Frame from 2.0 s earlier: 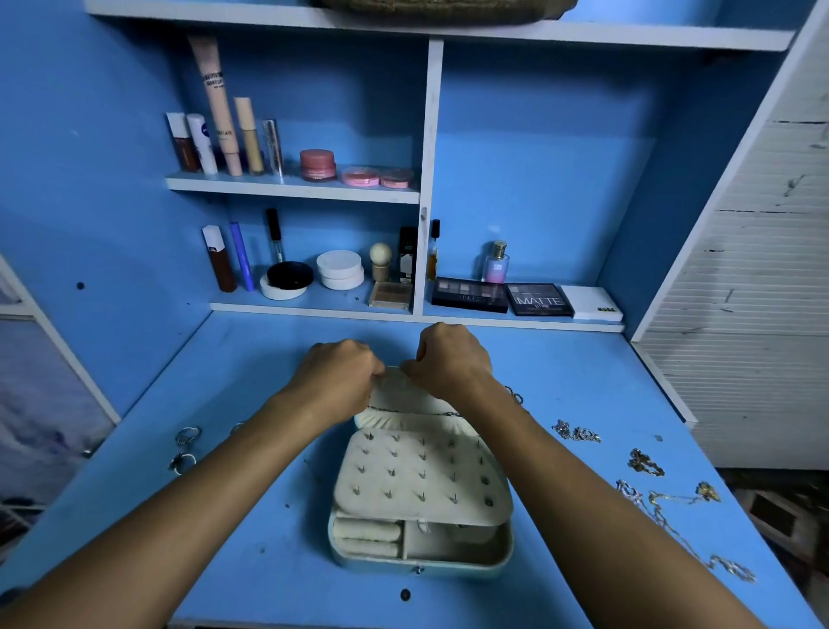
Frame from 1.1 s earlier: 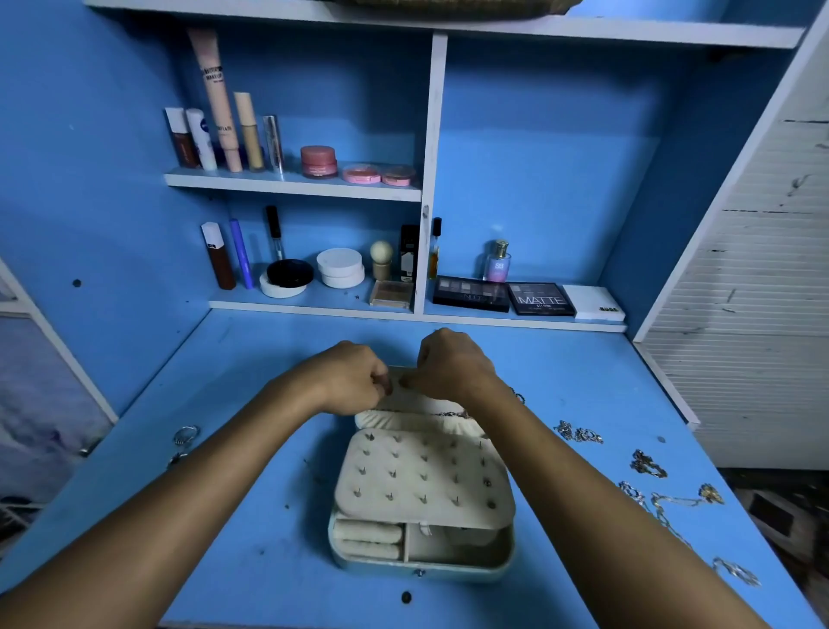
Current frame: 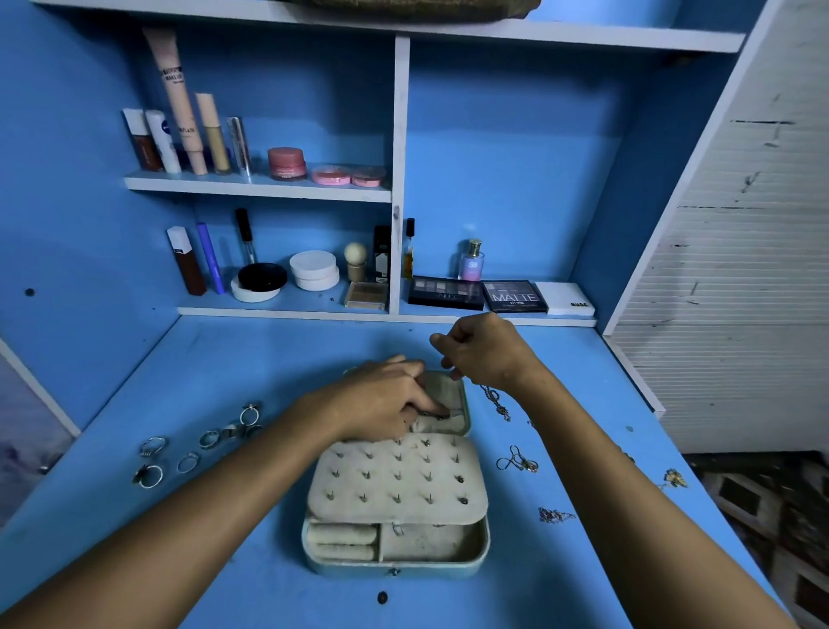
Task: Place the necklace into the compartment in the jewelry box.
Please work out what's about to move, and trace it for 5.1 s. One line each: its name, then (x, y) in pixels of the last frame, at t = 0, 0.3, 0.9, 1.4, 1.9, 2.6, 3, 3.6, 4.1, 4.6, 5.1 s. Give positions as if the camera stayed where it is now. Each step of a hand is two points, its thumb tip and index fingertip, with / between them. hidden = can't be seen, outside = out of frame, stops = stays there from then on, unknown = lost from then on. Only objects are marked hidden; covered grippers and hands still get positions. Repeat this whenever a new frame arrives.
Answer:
silver link chain necklace: (447, 414) (404, 411) (361, 404) (362, 402) hidden hidden hidden hidden hidden hidden (358, 396)
left hand: (410, 404)/(455, 411) (394, 396)/(429, 406) (351, 383)/(376, 391) (355, 385)/(376, 391) (359, 401)/(353, 421) (377, 416)/(387, 413) (384, 418)/(388, 413) (382, 422)/(370, 417) (453, 391)/(442, 394) (519, 409)/(522, 407) (539, 428)/(538, 418)
right hand: (434, 333)/(448, 354) (433, 342)/(447, 366) (397, 409)/(403, 410) (403, 407)/(408, 410) (404, 406)/(408, 413) (408, 404)/(414, 416) (411, 403)/(421, 415) (404, 414)/(414, 413) (480, 378)/(485, 384) (551, 417)/(550, 417) (543, 428)/(544, 427)

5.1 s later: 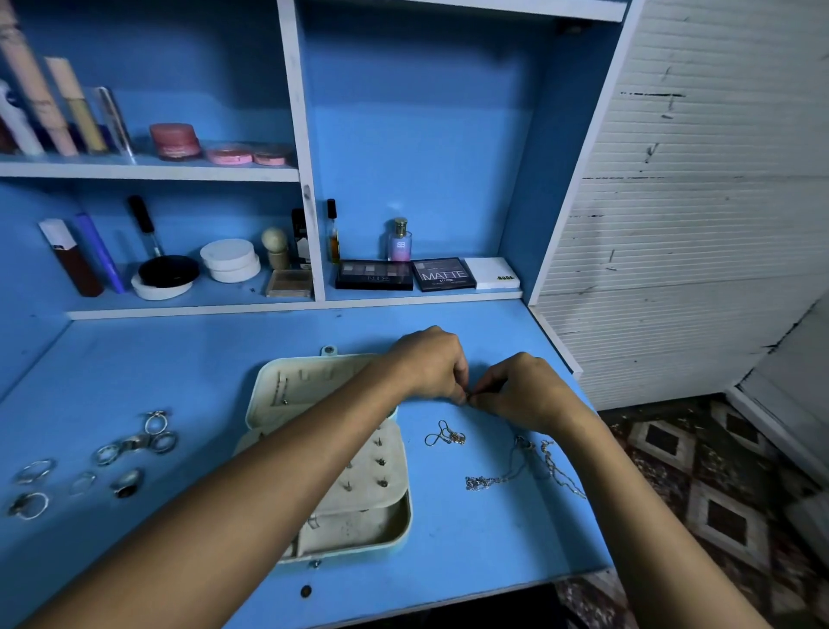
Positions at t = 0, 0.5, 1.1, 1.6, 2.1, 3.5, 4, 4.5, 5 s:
thin silver pendant necklace: (469, 397) (469, 393) (473, 381) (481, 382) (411, 349) (295, 386) (291, 396) (287, 389) (293, 395)
left hand: (466, 400)/(465, 391) (458, 381)/(461, 387) (462, 357)/(462, 358) (450, 338)/(447, 339) (410, 276)/(417, 274) (309, 324)/(319, 330) (295, 343)/(305, 338) (288, 361)/(302, 363) (276, 367)/(290, 375)
right hand: (470, 400)/(471, 399) (477, 395)/(477, 396) (467, 374)/(468, 380) (472, 350)/(470, 352) (452, 271)/(449, 275) (311, 334)/(321, 327) (329, 340)/(326, 334) (330, 354)/(317, 360) (329, 354)/(326, 349)

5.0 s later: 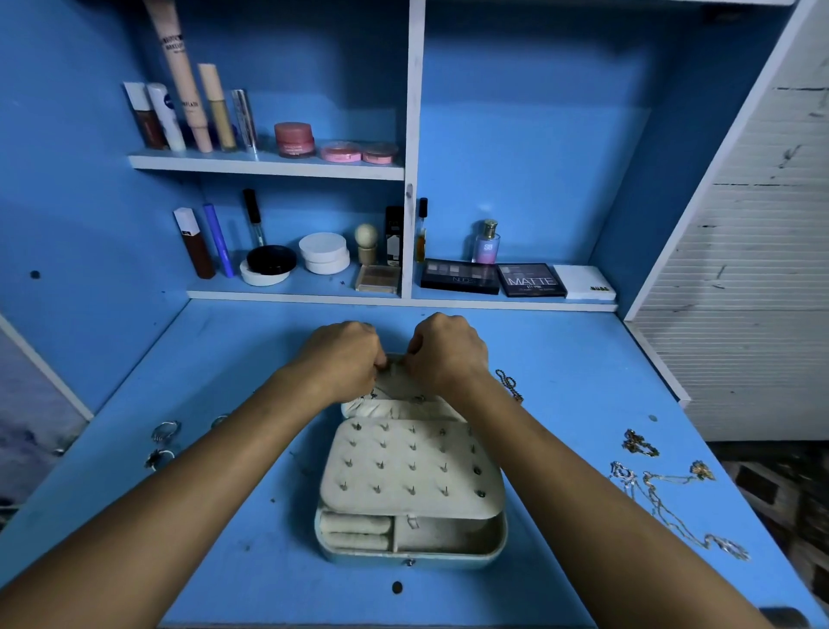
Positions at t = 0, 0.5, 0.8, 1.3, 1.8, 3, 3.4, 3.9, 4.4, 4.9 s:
thin silver pendant necklace: (399, 393) (399, 393) (420, 400) (429, 397) (439, 398) (443, 400) (427, 396) (409, 391) (411, 384) hidden
left hand: (368, 360)/(380, 370) (373, 370)/(385, 385) (394, 374)/(395, 367) (392, 381)/(406, 382) (429, 393)/(426, 391) (429, 403)/(444, 412) (431, 405)/(420, 418) (400, 375)/(422, 392) (392, 370)/(425, 371) (391, 380)/(404, 401)
right hand: (418, 352)/(414, 348) (429, 356)/(421, 340) (402, 361)/(407, 362) (438, 352)/(430, 358) (454, 383)/(442, 381) (453, 402)/(452, 405) stops

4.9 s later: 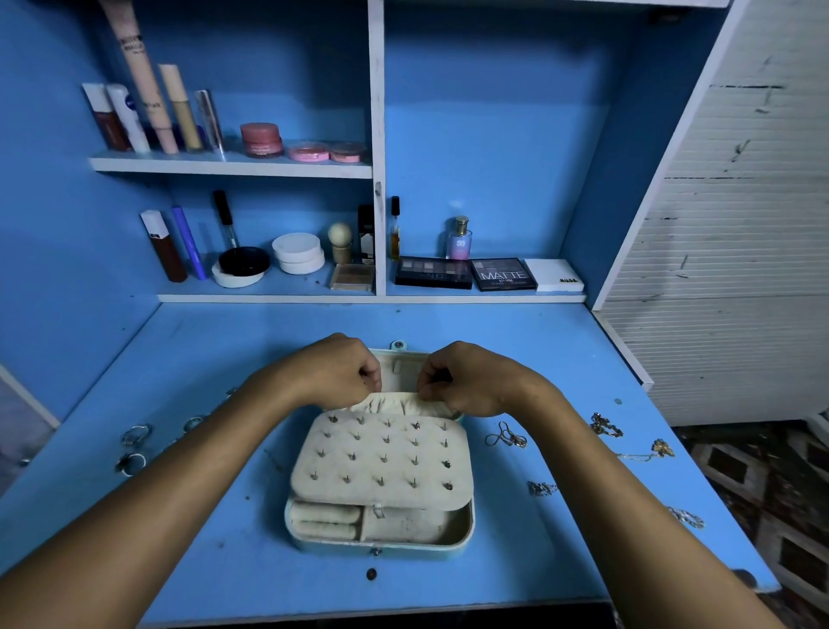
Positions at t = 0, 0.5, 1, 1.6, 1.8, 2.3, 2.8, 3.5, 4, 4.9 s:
long thin silver necklace: (541, 489) (541, 489) (541, 489) (541, 489) (541, 489) (541, 489) (541, 489) (540, 487) (536, 455) (513, 394)
left hand: (364, 375)/(378, 395) (382, 392)/(376, 408) (394, 401)/(382, 414) (393, 403)/(399, 403) (400, 396)/(399, 403) (413, 387)/(417, 389) (519, 425)/(517, 426) (543, 490)/(535, 479) (532, 439)/(532, 447) (512, 384)/(519, 381)
right hand: (426, 396)/(424, 397) (424, 392)/(422, 396) (423, 391)/(423, 396) (424, 392)/(424, 397) (423, 395)/(423, 396) (447, 388)/(435, 386) (548, 413)/(547, 413) (550, 496)/(548, 485) (546, 471)/(547, 472) (518, 406)/(529, 418)

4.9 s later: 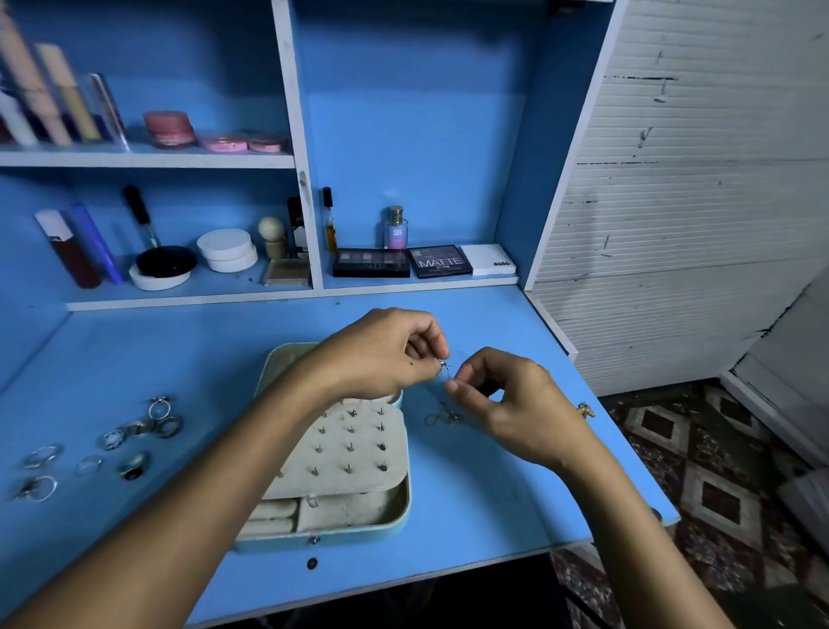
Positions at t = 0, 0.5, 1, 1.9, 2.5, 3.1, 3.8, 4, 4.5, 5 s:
long thin silver necklace: (447, 374) (452, 392) (442, 374) (379, 372) (359, 368) (362, 375) (355, 377) (363, 375) (361, 374) (369, 373)
left hand: (441, 363)/(447, 359) (420, 348)/(426, 339) (392, 332)/(404, 351) (340, 245)/(353, 264) (322, 285)/(335, 285) (314, 348)/(328, 344) (302, 359)/(336, 362) (318, 356)/(343, 363) (323, 362)/(323, 356) (361, 372)/(364, 365)
right hand: (448, 383)/(459, 394) (442, 349)/(444, 359) (436, 316)/(434, 324) (371, 227)/(384, 256) (359, 283)/(359, 293) (346, 334)/(359, 340) (363, 351)/(367, 342) (355, 354)/(369, 344) (357, 334)/(341, 334) (385, 343)/(373, 347)

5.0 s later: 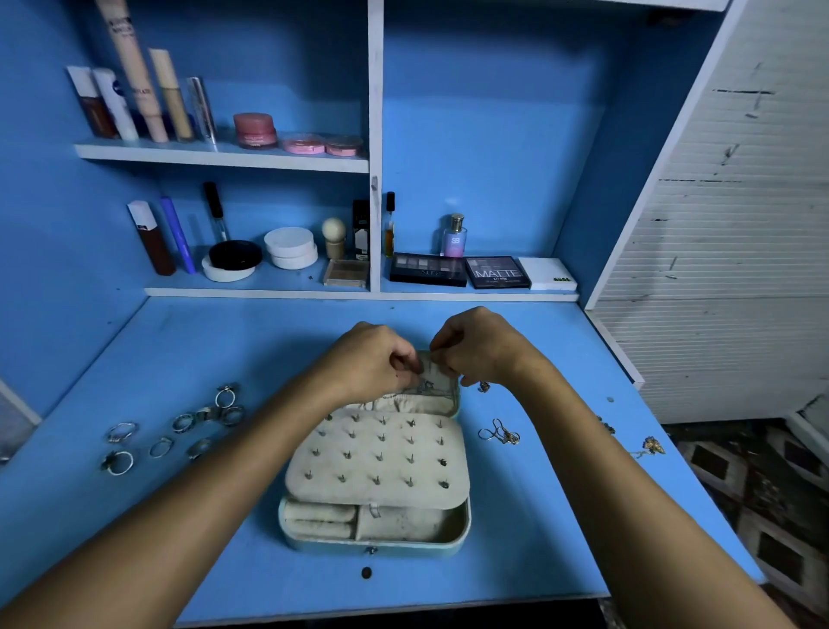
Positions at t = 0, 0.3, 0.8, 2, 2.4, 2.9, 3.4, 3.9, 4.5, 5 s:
long thin silver necklace: (426, 383) (435, 388) (432, 388) (399, 385) (404, 381) (398, 377) hidden hidden hidden hidden
left hand: (418, 381)/(422, 374) (430, 386)/(435, 380) (426, 380)/(430, 381) (391, 405)/(391, 395) (397, 379)/(398, 389) (392, 358)/(409, 355) (381, 376)/(392, 391) (404, 386)/(420, 393) (414, 397)/(394, 408) (409, 399)/(394, 393)
right hand: (445, 354)/(434, 357) (487, 377)/(464, 380) (481, 403)/(468, 409) (431, 388)/(422, 389) (427, 395)/(417, 394) (425, 398)/(422, 396) (427, 391)/(427, 394) stops

